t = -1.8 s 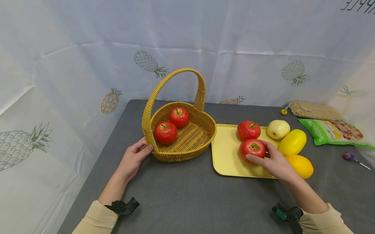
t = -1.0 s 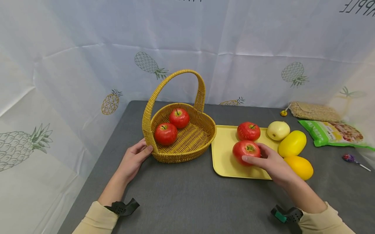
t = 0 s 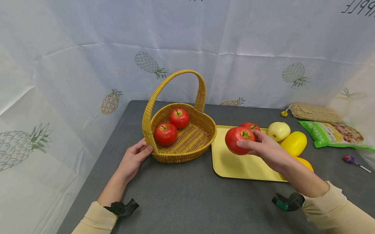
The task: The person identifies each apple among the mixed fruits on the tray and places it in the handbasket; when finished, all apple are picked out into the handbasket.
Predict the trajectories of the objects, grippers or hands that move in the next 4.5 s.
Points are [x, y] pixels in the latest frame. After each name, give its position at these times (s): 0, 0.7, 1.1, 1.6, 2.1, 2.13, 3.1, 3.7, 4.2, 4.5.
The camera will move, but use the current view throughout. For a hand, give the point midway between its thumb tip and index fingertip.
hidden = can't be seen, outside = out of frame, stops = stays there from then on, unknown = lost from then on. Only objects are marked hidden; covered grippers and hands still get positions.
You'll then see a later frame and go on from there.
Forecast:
red apple with green leafy top: [239, 140] [228, 136] [227, 135] [218, 133] [210, 130] [210, 130] [197, 134] [195, 135] [191, 138] [188, 140]
right hand: [242, 136] [229, 134] [227, 133] [218, 131] [211, 128] [211, 128] [197, 131] [194, 134] [190, 136] [187, 139]

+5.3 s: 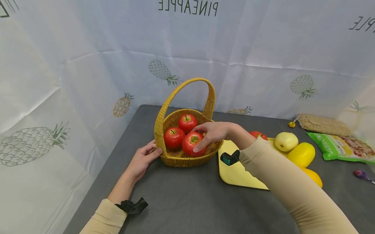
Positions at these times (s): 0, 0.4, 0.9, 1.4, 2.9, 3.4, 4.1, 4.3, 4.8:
red apple with green leafy top: [194, 144] [191, 147] [187, 147] stops
right hand: [192, 142] [189, 146] [186, 147] [183, 147] [203, 141] [224, 143] [244, 135] [252, 132] [262, 130]

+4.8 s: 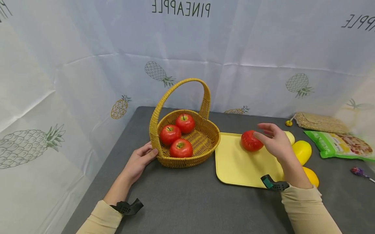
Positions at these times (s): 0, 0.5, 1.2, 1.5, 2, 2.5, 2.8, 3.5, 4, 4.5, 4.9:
red apple with thin stem: [252, 141] [252, 141] [252, 141] [252, 141] [252, 141] [253, 141] [252, 141] [248, 142] [243, 140] [236, 135] [232, 131]
right hand: [258, 129] [261, 128] [260, 131] [259, 132] [257, 135] [257, 137] [255, 138] [251, 140] [245, 136] [238, 131] [234, 128]

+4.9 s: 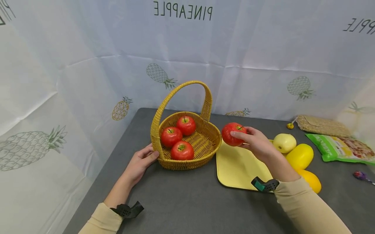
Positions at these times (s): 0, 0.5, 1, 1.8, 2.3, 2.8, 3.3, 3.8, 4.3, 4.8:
red apple with thin stem: [234, 134] [226, 131] [218, 131] [204, 137] [201, 139] [201, 141] stops
right hand: [236, 131] [227, 128] [218, 128] [204, 134] [199, 138] [199, 139] [199, 140] [199, 138] [207, 134] [228, 146]

